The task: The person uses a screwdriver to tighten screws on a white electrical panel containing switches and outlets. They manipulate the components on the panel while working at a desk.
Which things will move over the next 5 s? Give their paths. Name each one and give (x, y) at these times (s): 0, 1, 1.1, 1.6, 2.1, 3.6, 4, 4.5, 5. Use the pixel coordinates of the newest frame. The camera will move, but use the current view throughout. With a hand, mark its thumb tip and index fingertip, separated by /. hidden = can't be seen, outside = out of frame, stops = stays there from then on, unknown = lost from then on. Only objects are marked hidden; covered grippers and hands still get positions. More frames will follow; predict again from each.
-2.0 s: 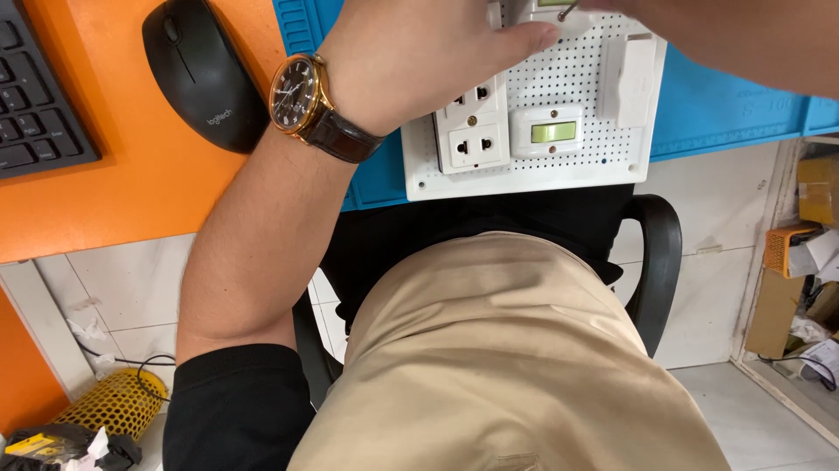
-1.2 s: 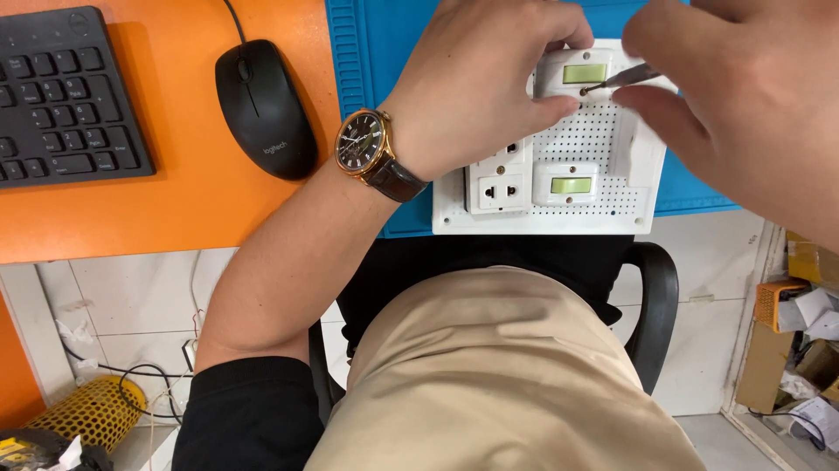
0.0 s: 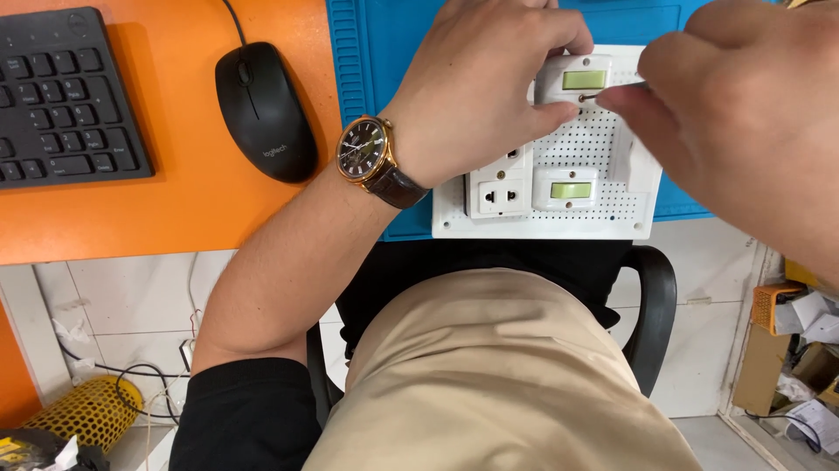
white electrical panel: (545, 144) (544, 147) (545, 146) (544, 147) (546, 143) (551, 136) (551, 140) (553, 133) (553, 129)
metal screwdriver: (636, 86) (654, 79) (650, 82) (592, 99) (588, 97) (615, 92) (597, 94) (666, 81) (722, 45)
left hand: (573, 108)/(568, 69) (573, 110)/(570, 63) (574, 111)/(570, 62) (579, 111)/(573, 65) (574, 109)/(573, 64) (572, 104)/(580, 52) (574, 109)/(581, 52) (574, 102)/(558, 63) (565, 95)/(561, 63)
right hand: (615, 81)/(700, 103) (624, 81)/(676, 71) (618, 86)/(678, 74) (609, 84)/(699, 101) (603, 103)/(691, 117) (620, 88)/(683, 101) (613, 78)/(709, 111) (663, 84)/(661, 70) (789, 65)/(782, 73)

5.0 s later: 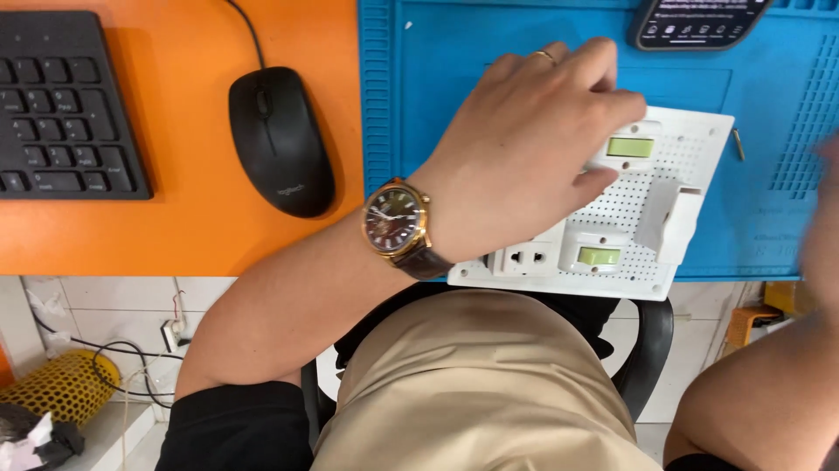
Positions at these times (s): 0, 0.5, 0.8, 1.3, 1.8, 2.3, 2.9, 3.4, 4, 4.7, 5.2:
white electrical panel: (586, 203) (605, 201) (631, 211) (644, 202) (631, 212) (613, 212) (599, 223) (586, 234) (587, 239) (577, 242) (573, 242)
metal screwdriver: (769, 136) (829, 103) outside outside (788, 259) (666, 198) outside (783, 196) (765, 211) (678, 171) (705, 169)
small brass screw: (739, 145) (775, 96) (814, 103) (799, 105) (677, 194) (660, 181) (641, 165) (637, 168) (648, 171) (627, 175) (622, 173)
left hand: (602, 169)/(605, 140) (601, 182)/(631, 134) (625, 208)/(663, 177) (661, 180)/(679, 170) (609, 214)/(659, 170) (610, 195)/(637, 151) (606, 208)/(628, 157) (609, 208)/(628, 161) (604, 212)/(625, 177) (603, 224)/(621, 177) (600, 227)/(632, 169)
right hand: (820, 142)/(810, 145) (804, 90)/(824, 90) outside (837, 97)/(834, 101) (721, 196)/(724, 198) (705, 154)/(656, 165) outside/(780, 168) (735, 176)/(736, 175) (706, 202)/(715, 159) (677, 172)/(746, 176) (663, 175)/(760, 186)

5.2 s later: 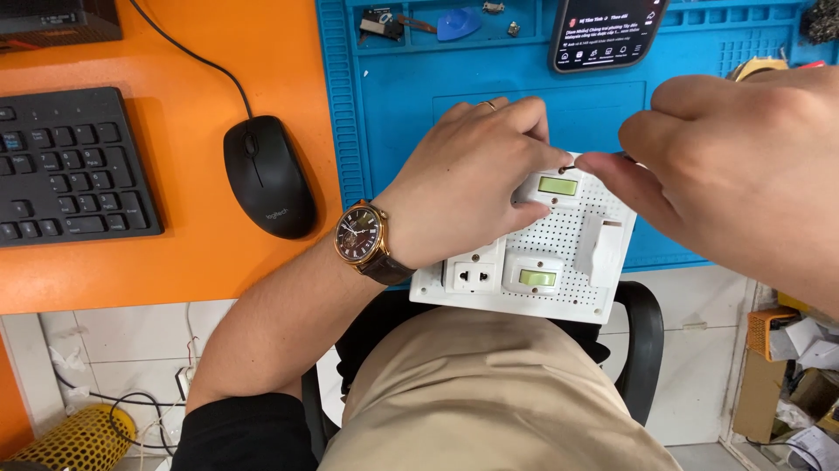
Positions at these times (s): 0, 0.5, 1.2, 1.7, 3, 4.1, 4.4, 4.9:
metal screwdriver: (627, 157) (613, 146) (578, 168) (571, 169) (566, 169) (581, 167) (585, 166) (569, 170)
left hand: (547, 217)/(566, 164) (545, 216)/(561, 167) (541, 211)/(557, 174) (538, 207)/(558, 175) (541, 205)/(558, 170) (541, 207)/(553, 171) (535, 200)/(544, 175) (538, 202)/(532, 183)
right hand: (593, 166)/(675, 167) (591, 152)/(659, 142) (621, 141)/(690, 174) (597, 165)/(669, 181) (667, 168)/(666, 217) (677, 164)/(670, 200) (630, 142)/(615, 144) (649, 168)/(600, 145)

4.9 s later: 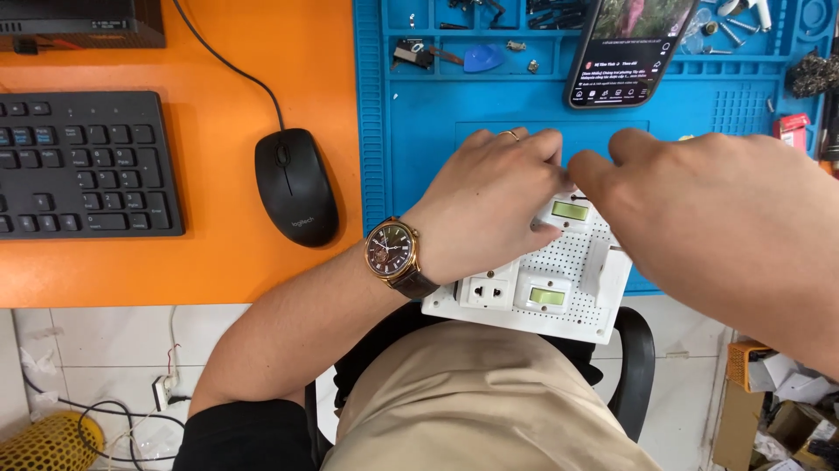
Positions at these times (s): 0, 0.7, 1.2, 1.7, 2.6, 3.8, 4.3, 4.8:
left hand: (552, 225)/(548, 207) (553, 225)/(562, 195) (560, 226)/(568, 198) (559, 219)/(551, 207) (560, 224)/(552, 201) (565, 221)/(541, 207) (560, 221)/(553, 202) (563, 223)/(560, 201)
right hand: (657, 200)/(613, 177) (620, 181)/(664, 212) (696, 212)/(673, 234) (636, 218)/(594, 187) (644, 213)/(621, 205) (647, 206)/(632, 215) (653, 211)/(635, 225) (656, 216)/(641, 232)

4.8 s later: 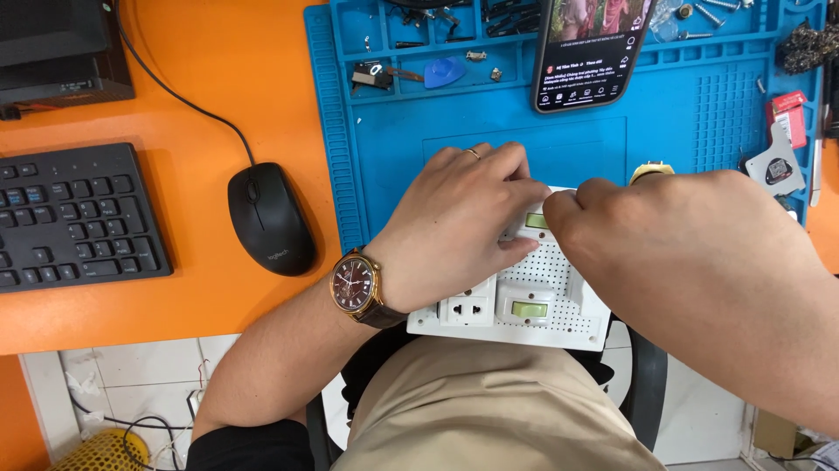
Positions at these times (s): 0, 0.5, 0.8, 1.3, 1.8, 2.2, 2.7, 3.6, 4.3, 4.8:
white electrical panel: (515, 266) (516, 266) (517, 267) (520, 264) (533, 254) (517, 236) (533, 242) (540, 250) stops
metal screwdriver: hidden hidden (554, 207) (733, 197) (745, 205) (706, 194) (691, 208) (693, 222) (684, 221) (681, 219)
small brass screw: hidden hidden (546, 208) (551, 189) stops
left hand: (530, 239)/(525, 217) (529, 241)/(534, 214) (532, 243)/(532, 211) (539, 249)/(536, 210) (543, 241)/(544, 194) (525, 211)/(536, 169) (557, 278)/(551, 182) (559, 262)/(538, 194) (553, 260)/(566, 196) (555, 259)/(544, 191)
right hand: (624, 227)/(609, 245) (629, 230)/(623, 260) (647, 226)/(630, 250) (694, 206)/(688, 183) (746, 209)/(734, 192) (705, 197)/(695, 178) (675, 197)/(664, 186) (670, 208)/(661, 198) (660, 210)/(655, 201) (660, 209)/(655, 200)

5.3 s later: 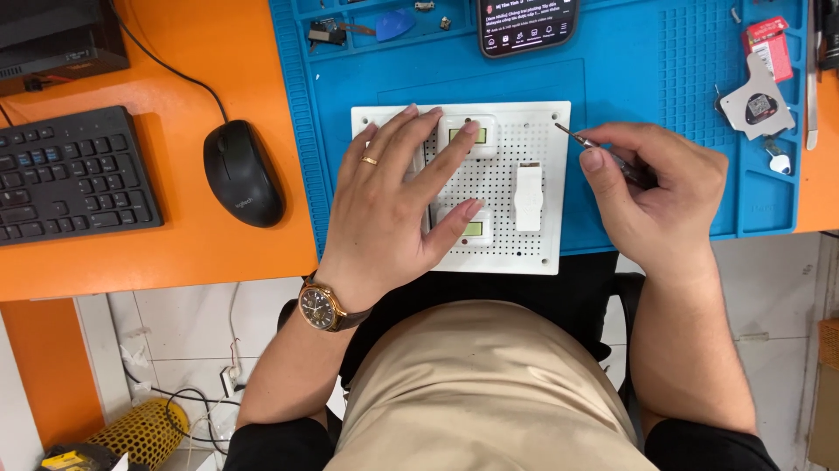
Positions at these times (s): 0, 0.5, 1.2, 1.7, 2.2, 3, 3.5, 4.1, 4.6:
metal screwdriver: (611, 157) (612, 157) (610, 153) (604, 142) (642, 140) (537, 227) (686, 223) (570, 206) (591, 198)
white fuse cover: (528, 198) (528, 198) (528, 198) (528, 198) (528, 198) (528, 198) (528, 198) (524, 199) (545, 197)
left hand: (479, 205)/(472, 130) (486, 205)/(477, 130) (493, 232)/(507, 160) (481, 225)/(472, 156) (467, 247)/(456, 205) (450, 236)/(454, 237) stops
right hand: (588, 146)/(588, 137) (587, 146)/(588, 137) (588, 144)/(588, 136) (597, 142)/(596, 127) (621, 139)/(647, 127) (515, 232)/(530, 216) (643, 231)/(646, 225) (522, 236)/(533, 161) (542, 232)/(563, 160)

